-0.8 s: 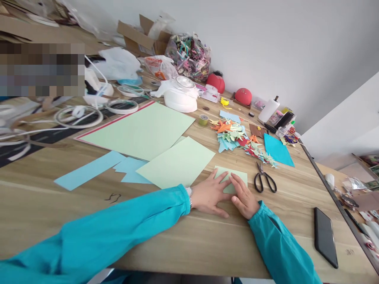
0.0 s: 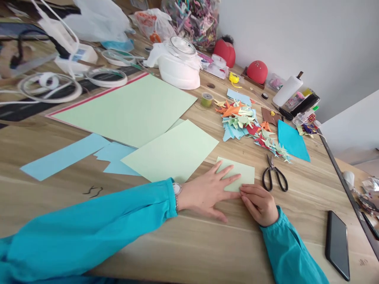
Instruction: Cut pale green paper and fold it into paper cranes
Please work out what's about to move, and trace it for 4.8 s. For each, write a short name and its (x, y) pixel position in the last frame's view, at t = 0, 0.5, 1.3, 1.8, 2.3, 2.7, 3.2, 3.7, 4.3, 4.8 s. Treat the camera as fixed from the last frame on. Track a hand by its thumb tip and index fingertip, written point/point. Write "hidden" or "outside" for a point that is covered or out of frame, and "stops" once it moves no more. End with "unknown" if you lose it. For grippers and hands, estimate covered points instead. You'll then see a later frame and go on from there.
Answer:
small pale green paper square: (235, 176) (235, 176) (233, 173) (232, 172) (228, 172) (226, 172) (228, 170) (229, 173) (241, 168) (234, 172)
left hand: (228, 225)/(243, 195) (222, 196)/(221, 195) (229, 190)/(229, 190) (231, 191)/(229, 190) (228, 189)/(227, 188) (227, 188)/(228, 187) (227, 185)/(227, 184) (230, 190)/(229, 189) (220, 175)/(220, 174) (230, 185)/(235, 181)
right hand: (245, 198)/(237, 195) (243, 202)/(235, 199) (236, 195)/(231, 191) (239, 192)/(234, 193) (251, 189)/(245, 189) (253, 188)/(248, 190) (245, 191)/(239, 186) (245, 192)/(237, 190) (258, 184)/(250, 180) (249, 188)/(241, 185)

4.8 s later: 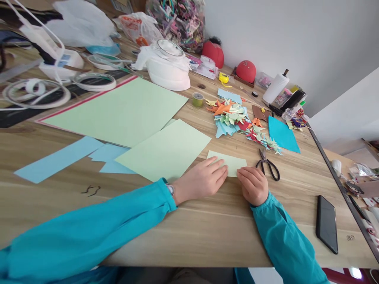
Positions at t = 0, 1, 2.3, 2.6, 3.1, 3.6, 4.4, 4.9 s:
small pale green paper square: (227, 165) (223, 161) (240, 160) (243, 161) (233, 183) (232, 185) (227, 172) (227, 168)
left hand: (223, 177)/(228, 173) (224, 174)/(224, 173) (215, 168)/(218, 168) (227, 162)/(230, 153) (232, 177)/(225, 186) (233, 180)/(223, 188) (229, 163)/(226, 172) (225, 160)/(225, 166)
right hand: (242, 178)/(234, 176) (249, 173)/(244, 173) (253, 170)/(248, 168) (258, 166)/(254, 168) (250, 168)/(248, 169) (253, 167)/(251, 173) (241, 173)/(239, 175) (240, 172)/(237, 174)

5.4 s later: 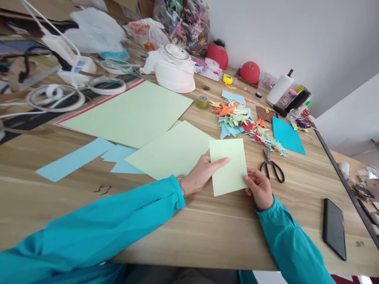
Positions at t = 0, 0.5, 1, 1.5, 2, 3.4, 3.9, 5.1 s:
small pale green paper square: (229, 166) (227, 168) (221, 160) (222, 159) (218, 154) (218, 156) (225, 155) (218, 151)
black-handled scissors: (270, 165) (270, 165) (269, 166) (265, 166) (264, 176) (254, 192) (254, 189) (251, 190)
left hand: (231, 159)/(231, 159) (233, 164)/(232, 157) (226, 156)/(226, 150) (225, 158)/(227, 151) (220, 152)/(222, 146) (223, 158)/(224, 144) (224, 159)/(229, 152) (226, 156)/(224, 146)
right hand: (245, 176)/(243, 172) (241, 178)/(239, 173) (272, 167)/(278, 162) (263, 169)/(268, 161) (273, 178)/(255, 164) (259, 194)/(236, 172) (252, 196)/(244, 165) (258, 185)/(239, 164)

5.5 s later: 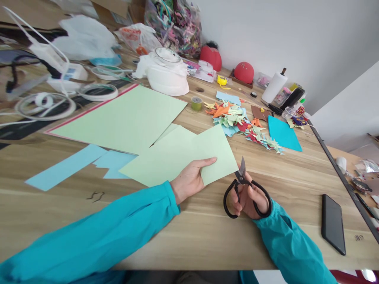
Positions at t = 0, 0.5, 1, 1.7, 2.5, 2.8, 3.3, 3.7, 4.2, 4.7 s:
left hand: (218, 160)/(223, 153) (224, 160)/(222, 148) (224, 160)/(215, 144) (225, 162)/(217, 147) (224, 160)/(218, 148) (225, 165)/(220, 151) (225, 162)/(220, 149) (222, 162)/(224, 153) (222, 163)/(220, 151) (223, 160)/(219, 152)
right hand: (248, 188)/(234, 165) (245, 191)/(233, 166) (258, 174)/(233, 178) (262, 172)/(232, 175) (263, 172)/(231, 168) (259, 172)/(231, 175) (262, 171)/(233, 168) (261, 169)/(234, 170) (261, 170)/(232, 173) (262, 169)/(232, 170)

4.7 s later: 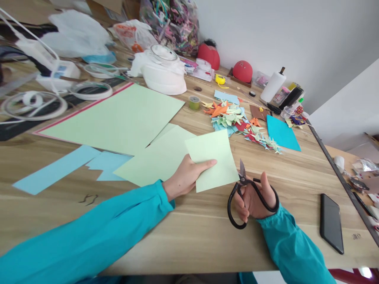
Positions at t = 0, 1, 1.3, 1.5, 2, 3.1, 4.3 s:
small pale green paper square: (213, 160) (214, 162) (213, 162) (213, 162) (215, 165) (215, 165) (219, 172)
right hand: (261, 169)/(231, 170) (261, 169)/(230, 178) (260, 169)/(238, 190) (259, 170)/(237, 188) (260, 169)/(231, 175) (263, 169)/(232, 166) (264, 168)/(233, 174)

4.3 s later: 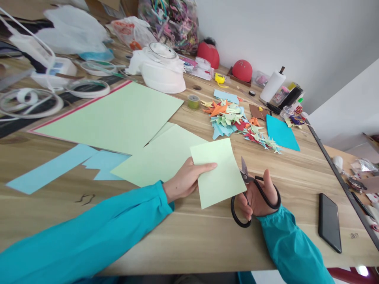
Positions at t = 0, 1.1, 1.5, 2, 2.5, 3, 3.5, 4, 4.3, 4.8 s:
small pale green paper square: (218, 171) (220, 180) (220, 177) (223, 182) (222, 188) (223, 186) (223, 193) (224, 188) (227, 199) (228, 199)
left hand: (221, 164)/(220, 156) (224, 172)/(225, 163) (224, 169)/(224, 161) (221, 168)/(224, 163) (223, 171)/(224, 166) (222, 170)/(224, 164) (223, 173)/(226, 169) (223, 171)/(226, 164) (225, 178)/(228, 174) (223, 173)/(226, 176)
right hand: (264, 168)/(232, 173) (264, 168)/(232, 172) (265, 168)/(234, 165) (266, 168)/(235, 168) (262, 169)/(231, 177) (265, 169)/(232, 170) (264, 169)/(232, 172) (266, 167)/(235, 167) (266, 169)/(235, 170) (266, 168)/(235, 172)

